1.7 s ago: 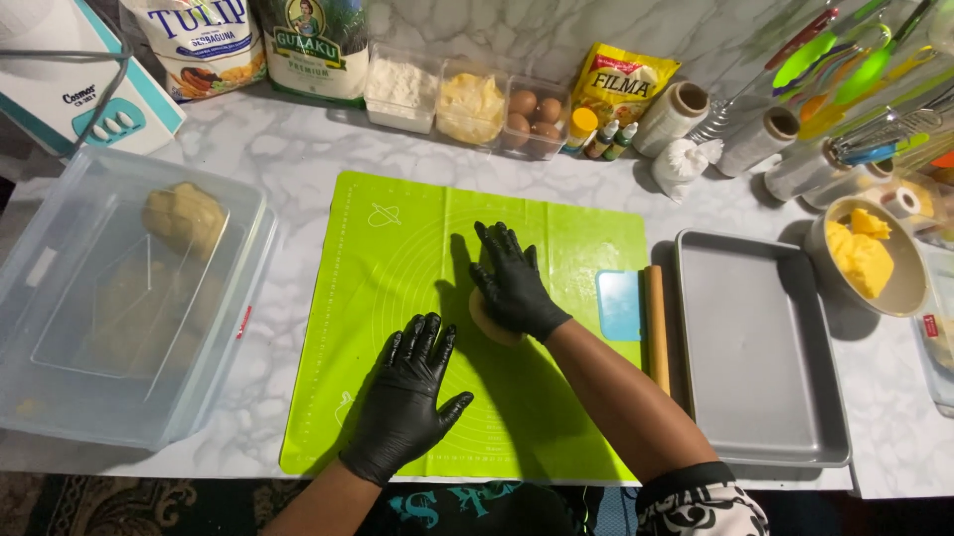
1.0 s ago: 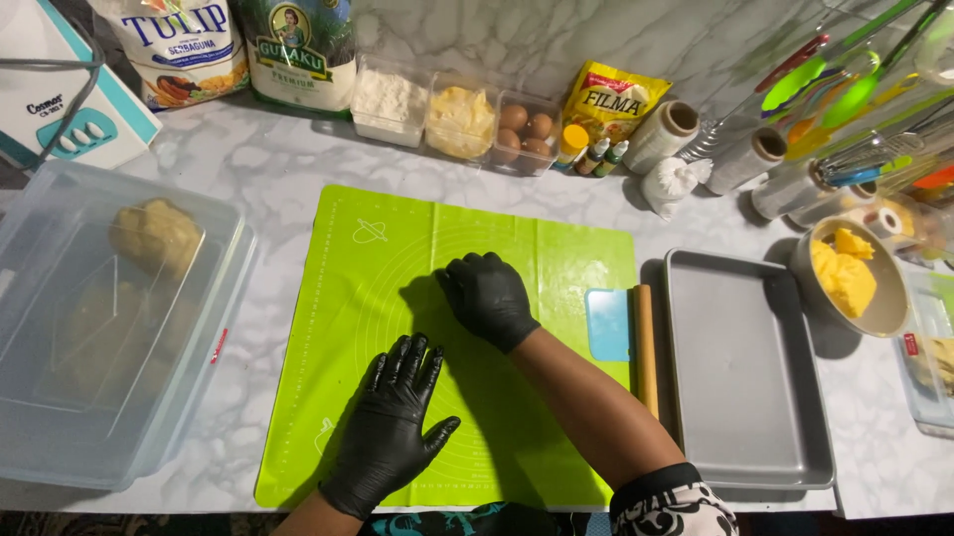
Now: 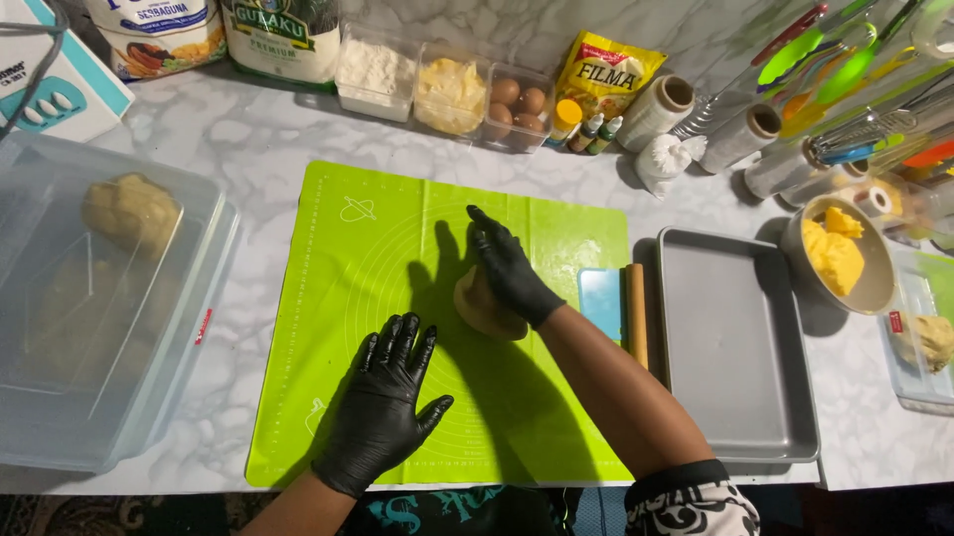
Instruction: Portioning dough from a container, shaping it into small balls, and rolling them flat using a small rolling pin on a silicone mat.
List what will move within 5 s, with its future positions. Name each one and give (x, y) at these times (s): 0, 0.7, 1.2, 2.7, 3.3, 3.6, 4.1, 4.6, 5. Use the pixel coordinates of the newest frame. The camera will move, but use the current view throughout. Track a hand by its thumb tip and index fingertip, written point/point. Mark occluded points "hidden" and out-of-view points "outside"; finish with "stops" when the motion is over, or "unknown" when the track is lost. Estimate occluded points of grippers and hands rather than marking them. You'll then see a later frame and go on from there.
small tan dough ball: (487, 304) (457, 271) (490, 352) (520, 314) (509, 320) (495, 364) (496, 343) (483, 331) (489, 324)
left hand: (451, 397)/(434, 327) (450, 395)/(435, 326) (451, 396)/(435, 329) (552, 337)/(563, 262) (516, 279)/(518, 237) (451, 296)/(495, 283) (510, 394)/(494, 312) (517, 353)/(500, 320) (481, 329)/(475, 306)
right hand: (475, 234)/(469, 207) (427, 265)/(433, 265) (488, 323)/(486, 282) (590, 355)/(581, 336) (495, 384)/(554, 296) (459, 388)/(481, 334) (492, 327)/(508, 289) (489, 358)/(487, 308) (499, 323)/(490, 293)

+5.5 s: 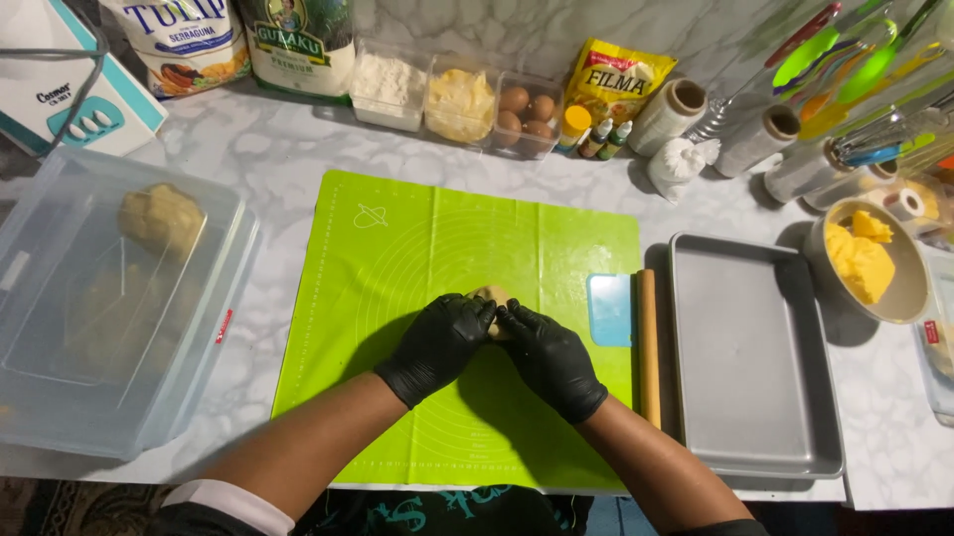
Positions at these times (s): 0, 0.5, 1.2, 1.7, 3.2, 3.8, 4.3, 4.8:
small tan dough ball: (492, 314) (495, 310) (499, 339) hidden (500, 348) (493, 325) (494, 316) (494, 308)
left hand: (490, 321)/(490, 308) (485, 351)/(491, 303) (506, 342)/(495, 315) (493, 335)/(481, 342) (419, 396)/(428, 346) (423, 392)/(431, 348) (427, 393)/(431, 345) (431, 396)/(434, 349)
right hand: (506, 341)/(498, 313) (511, 350)/(501, 319) (508, 343)/(503, 312) (488, 338)/(479, 290) (506, 317)/(490, 286) (479, 301)/(464, 275) (451, 296)/(471, 305) (459, 349)/(457, 296)

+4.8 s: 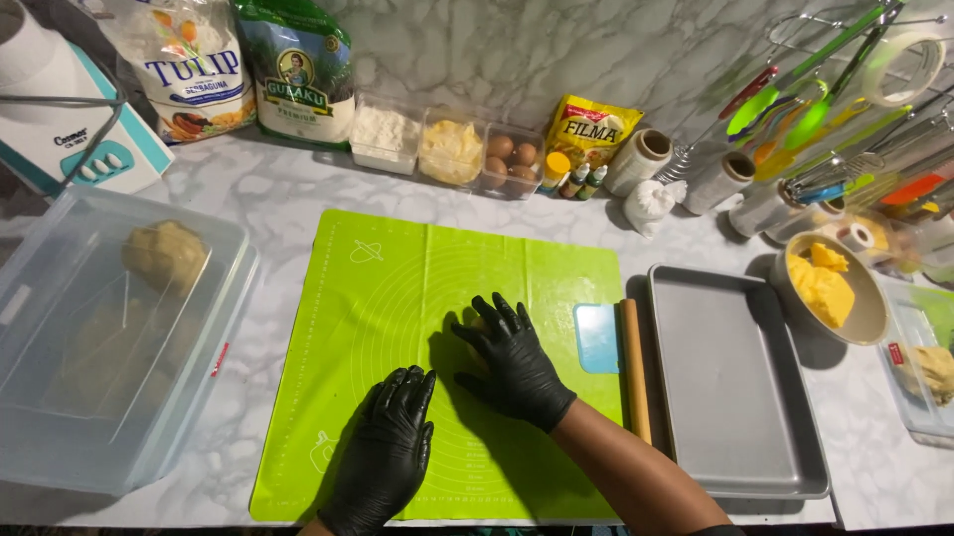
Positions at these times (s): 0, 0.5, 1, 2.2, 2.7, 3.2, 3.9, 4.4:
small tan dough ball: (488, 335) (488, 327) hidden (475, 336) (480, 353) (485, 375) (480, 373) (476, 373)
left hand: (428, 423)/(431, 375) (432, 426)/(435, 377) (432, 426)/(436, 378) (437, 434)/(436, 381) (438, 432)/(440, 379) (443, 431)/(425, 373) (442, 436)/(424, 374) (444, 441)/(424, 380)
right hand: (455, 377)/(453, 325) (461, 324)/(464, 315) (459, 373)/(452, 320) (447, 333)/(454, 331) (444, 384)/(451, 329) (469, 334)/(459, 294) (421, 361)/(429, 300) (455, 349)/(460, 301)

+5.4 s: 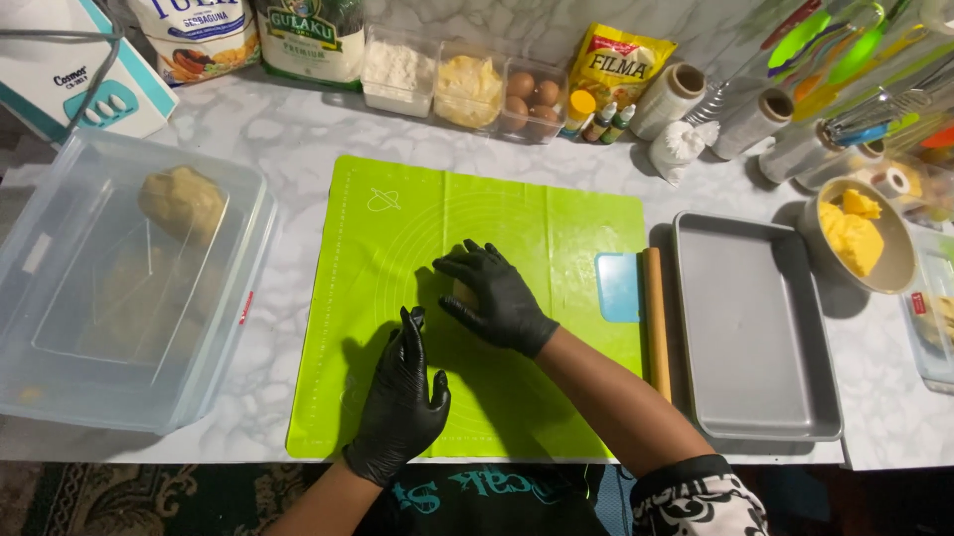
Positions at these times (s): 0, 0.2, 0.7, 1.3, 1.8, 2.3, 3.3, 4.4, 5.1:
small tan dough ball: (470, 295) (470, 298) (470, 308) (509, 324) (520, 293) (517, 287) (503, 288) (481, 289) (525, 287)
left hand: (441, 374)/(412, 318) (440, 373)/(411, 318) (423, 371)/(376, 315) (422, 371)/(382, 318) (434, 359)/(385, 307) (430, 362)/(381, 312) (437, 359)/(390, 306) (443, 356)/(402, 299) (450, 362)/(407, 308)
right hand: (441, 301)/(437, 264) (428, 349)/(422, 287) (451, 277)/(431, 225) (489, 329)/(508, 291) (501, 286)/(499, 269) (540, 241)/(526, 212) (479, 254)/(481, 234) (454, 305)/(453, 276) (538, 264)/(521, 247)

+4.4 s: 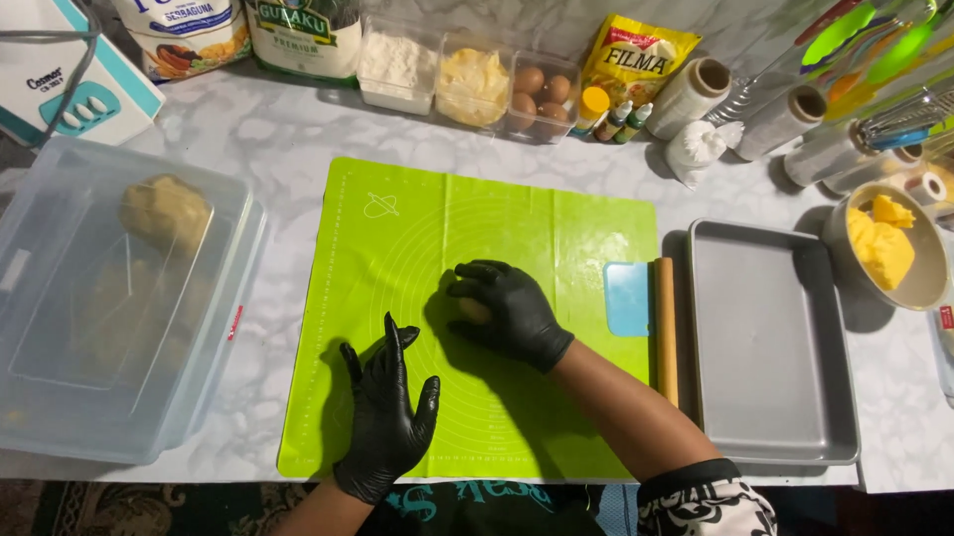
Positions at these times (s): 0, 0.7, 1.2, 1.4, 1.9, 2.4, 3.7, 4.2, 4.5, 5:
small tan dough ball: (479, 307) (524, 306) (519, 305) (517, 304) (511, 303) (477, 315) (489, 317) (495, 339) (504, 337) (537, 304)
right hand: (450, 323)/(449, 292) (538, 286)/(521, 261) (463, 326)/(473, 309) (460, 291)/(474, 297) (526, 256)/(513, 238) (449, 301)/(446, 292) (463, 286)/(447, 279) (489, 338)/(470, 295) (485, 310)/(475, 281) (523, 280)/(516, 279)

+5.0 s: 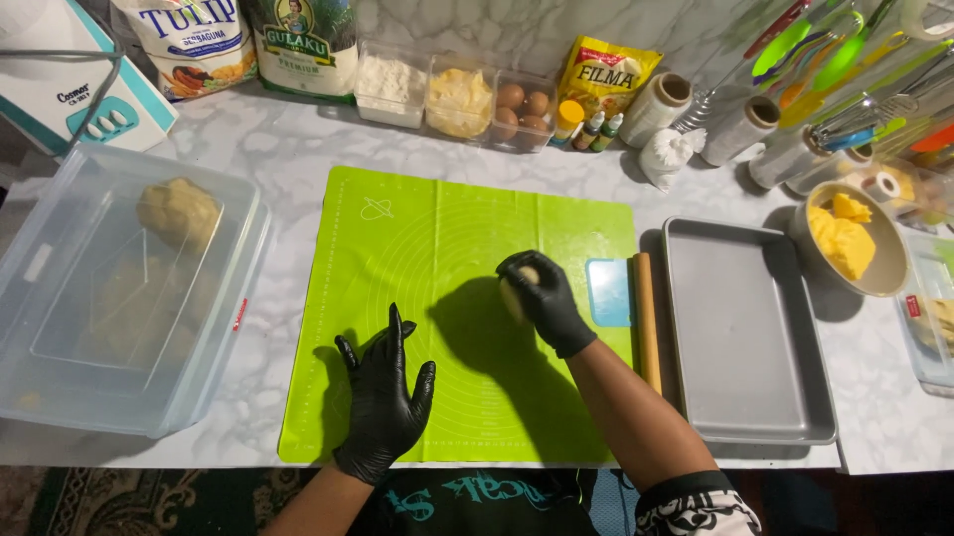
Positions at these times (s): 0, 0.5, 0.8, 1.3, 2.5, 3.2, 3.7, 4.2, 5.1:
small tan dough ball: (520, 292) (496, 307) (498, 305) hidden (502, 307) stops
blue plastic dough scraper: (610, 292) (610, 292) (610, 292) (610, 292) (606, 290) (604, 290) (577, 363) (582, 422) (548, 381)
left hand: (432, 364)/(396, 311) (432, 366)/(396, 310) (431, 368)/(395, 316) (435, 366)/(403, 310) (439, 364)/(406, 309) (437, 366)/(399, 311) (440, 367)/(401, 312) (444, 369)/(408, 313) (524, 372)/(525, 369)
right hand: (506, 270)/(500, 270) (487, 284)/(473, 260) (500, 264)/(490, 229) (446, 284)/(461, 233) (608, 318)/(598, 254) (614, 334)/(594, 262) (583, 400)/(556, 327) (588, 469)/(573, 389) (561, 383)/(566, 355)

